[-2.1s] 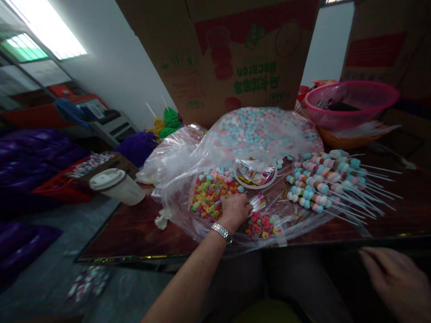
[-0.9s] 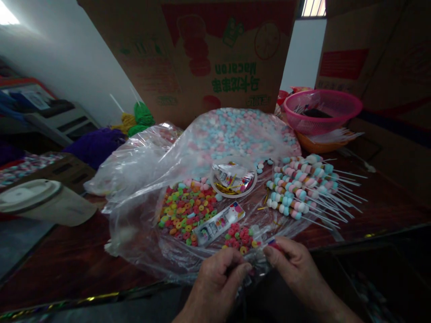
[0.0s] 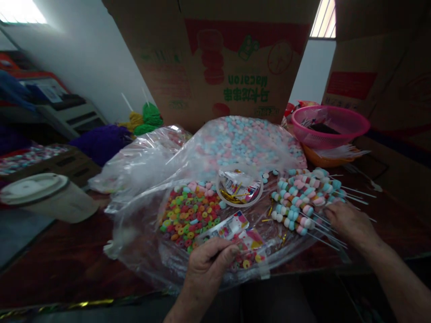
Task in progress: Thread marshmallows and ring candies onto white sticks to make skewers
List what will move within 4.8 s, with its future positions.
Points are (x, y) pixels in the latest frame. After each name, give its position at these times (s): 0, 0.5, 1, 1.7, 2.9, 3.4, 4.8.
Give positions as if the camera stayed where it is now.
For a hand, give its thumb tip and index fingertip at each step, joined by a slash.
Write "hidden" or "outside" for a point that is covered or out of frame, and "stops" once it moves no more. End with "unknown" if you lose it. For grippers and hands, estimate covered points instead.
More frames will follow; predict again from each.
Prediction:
printed clear candy wrapper: (245, 242) (248, 253) (254, 259) (245, 264) (255, 276) (253, 273) (251, 251)
pastel marshmallow skewer: hidden (292, 249) (309, 221) (302, 247) (253, 276) (252, 273) (251, 251)
left hand: (234, 246)/(236, 255) (236, 255)/(239, 265) (243, 263)/(241, 270) (225, 271)/(225, 285) outside/(253, 285) outside/(263, 268) (257, 274)/(238, 236)
right hand: (329, 207)/(330, 216) (339, 263)/(315, 254) (322, 266)/(314, 248) (327, 282)/(313, 267) (300, 278)/(291, 281) (285, 273)/(284, 283) (278, 277)/(275, 292)

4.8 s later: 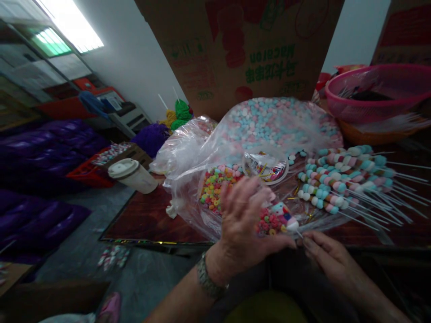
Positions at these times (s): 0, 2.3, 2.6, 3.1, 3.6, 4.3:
printed clear candy wrapper: (275, 217) (225, 242) (230, 231) (234, 212) (251, 220) (248, 278)
pastel marshmallow skewer: (275, 217) (225, 242) (230, 231) (234, 212) (252, 221) (248, 278)
left hand: (279, 228)/(262, 199) (193, 204)/(209, 204) (208, 203)/(218, 205) (246, 207)/(263, 227) (237, 232)/(235, 210) (270, 256)/(268, 263)
right hand: (300, 238)/(297, 250) (253, 259)/(249, 275) (251, 253)/(255, 270) (255, 240)/(254, 250) (272, 237)/(283, 252) (265, 243)/(272, 256)

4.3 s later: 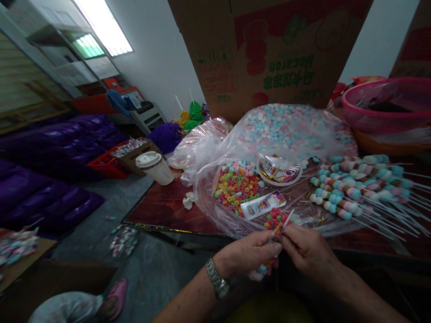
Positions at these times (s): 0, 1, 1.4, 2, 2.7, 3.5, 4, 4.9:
printed clear candy wrapper: (263, 265) (273, 245) (251, 241) (243, 231) (247, 234) (260, 239) (262, 264) (266, 281)
pastel marshmallow skewer: (263, 265) (273, 245) (251, 241) (243, 231) (247, 234) (260, 239) (262, 264) (266, 281)
gold twist tie: hidden hidden (304, 200) hidden hidden (266, 219) (271, 234) (266, 241)
left hand: (287, 246)/(282, 254) (281, 227)/(281, 234) (258, 218)/(256, 221) (248, 212)/(248, 216) (253, 211)/(254, 216) (265, 220)/(267, 232) (268, 240)/(272, 241) (276, 247)/(285, 270)
right hand: (280, 236)/(286, 249) (360, 189)/(360, 194) (312, 200)/(311, 204) (279, 176)/(279, 180) (272, 176)/(276, 175) (267, 223)/(257, 204) (269, 244)/(271, 258) (268, 247)/(276, 266)

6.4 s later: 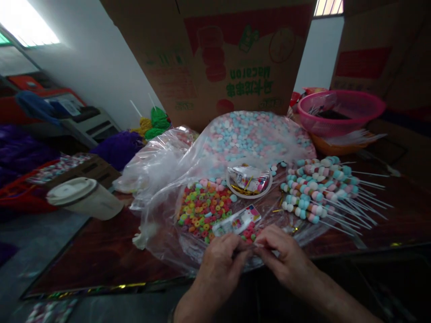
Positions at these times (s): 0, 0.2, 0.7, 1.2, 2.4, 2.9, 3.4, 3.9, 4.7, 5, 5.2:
printed clear candy wrapper: (252, 249) (268, 251) (260, 228) (264, 239) (241, 236) (240, 237) (243, 237) (242, 247) (241, 237) (240, 240) (240, 241)
pastel marshmallow skewer: hidden hidden hidden (306, 237) (248, 242) (242, 240) (246, 239) (245, 248) (244, 238) (243, 242) (243, 243)
left hand: (248, 252)/(244, 259) (262, 260)/(260, 255) (249, 240)/(253, 246) (252, 247)/(249, 246) (197, 204)/(226, 194) (223, 203)/(231, 200) (219, 205)/(231, 215) (228, 212)/(230, 205) (212, 201)/(218, 203) (209, 204)/(221, 210) (204, 205)/(218, 210)
right hand: (257, 246)/(263, 259) (268, 255)/(276, 270) (335, 197)/(329, 202) (358, 242)/(333, 238) (267, 269)/(270, 287) (258, 265)/(253, 271) (274, 266)/(263, 251) (269, 268)/(266, 284) (268, 263)/(261, 266) (282, 264)/(265, 253) (279, 268)/(263, 257)

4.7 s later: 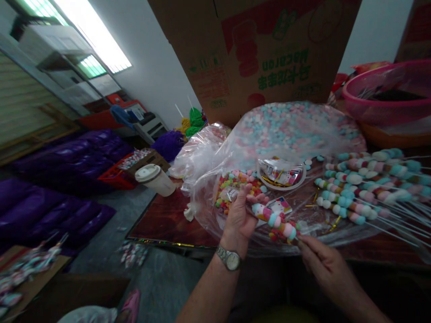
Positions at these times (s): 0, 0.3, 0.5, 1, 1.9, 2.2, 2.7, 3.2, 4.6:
printed clear candy wrapper: (271, 219) (271, 222) (271, 223) (272, 226) (275, 224) (274, 226) (273, 229) (275, 234) (275, 229)
pastel marshmallow skewer: (275, 221) (273, 224) (273, 225) (275, 228) (277, 226) (277, 228) (275, 231) (277, 236) (277, 231)
left hand: (246, 185)/(250, 187) (242, 188)/(252, 195) (238, 188)/(250, 194) (246, 189)/(261, 195) (257, 193)/(265, 201) (253, 191)/(255, 190) (249, 194)/(257, 199) (256, 193)/(263, 198) (244, 193)/(261, 198)
right hand: (298, 246)/(290, 249) (313, 251)/(295, 237) (310, 253)/(293, 240) (296, 248)/(292, 260) (299, 249)/(292, 247) (302, 249)/(296, 254) (307, 260)/(293, 248) (299, 258)/(297, 274) (297, 252)/(291, 269)

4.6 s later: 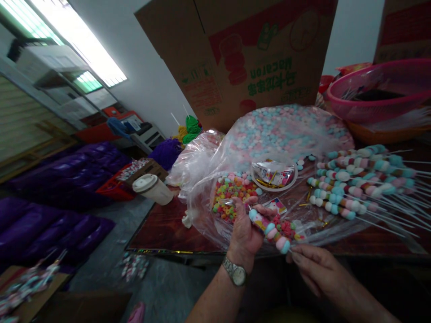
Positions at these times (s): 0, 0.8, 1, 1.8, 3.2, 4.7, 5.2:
printed clear candy wrapper: (268, 230) (267, 226) (266, 225) (271, 226) (275, 234) (270, 235) (288, 268)
pastel marshmallow skewer: (270, 231) (268, 226) (267, 226) (272, 227) (277, 235) (272, 237) (289, 270)
left hand: (237, 197)/(254, 200) (263, 201)/(263, 202) (270, 207)/(273, 225) (255, 197)/(263, 207) (246, 195)/(264, 207) (253, 204)/(261, 206) (265, 217)/(277, 229)
right hand: (290, 251)/(286, 268) (300, 253)/(287, 243) (293, 255)/(282, 246) (303, 247)/(290, 239) (313, 252)/(301, 251) (290, 263)/(288, 277) (296, 258)/(291, 263)

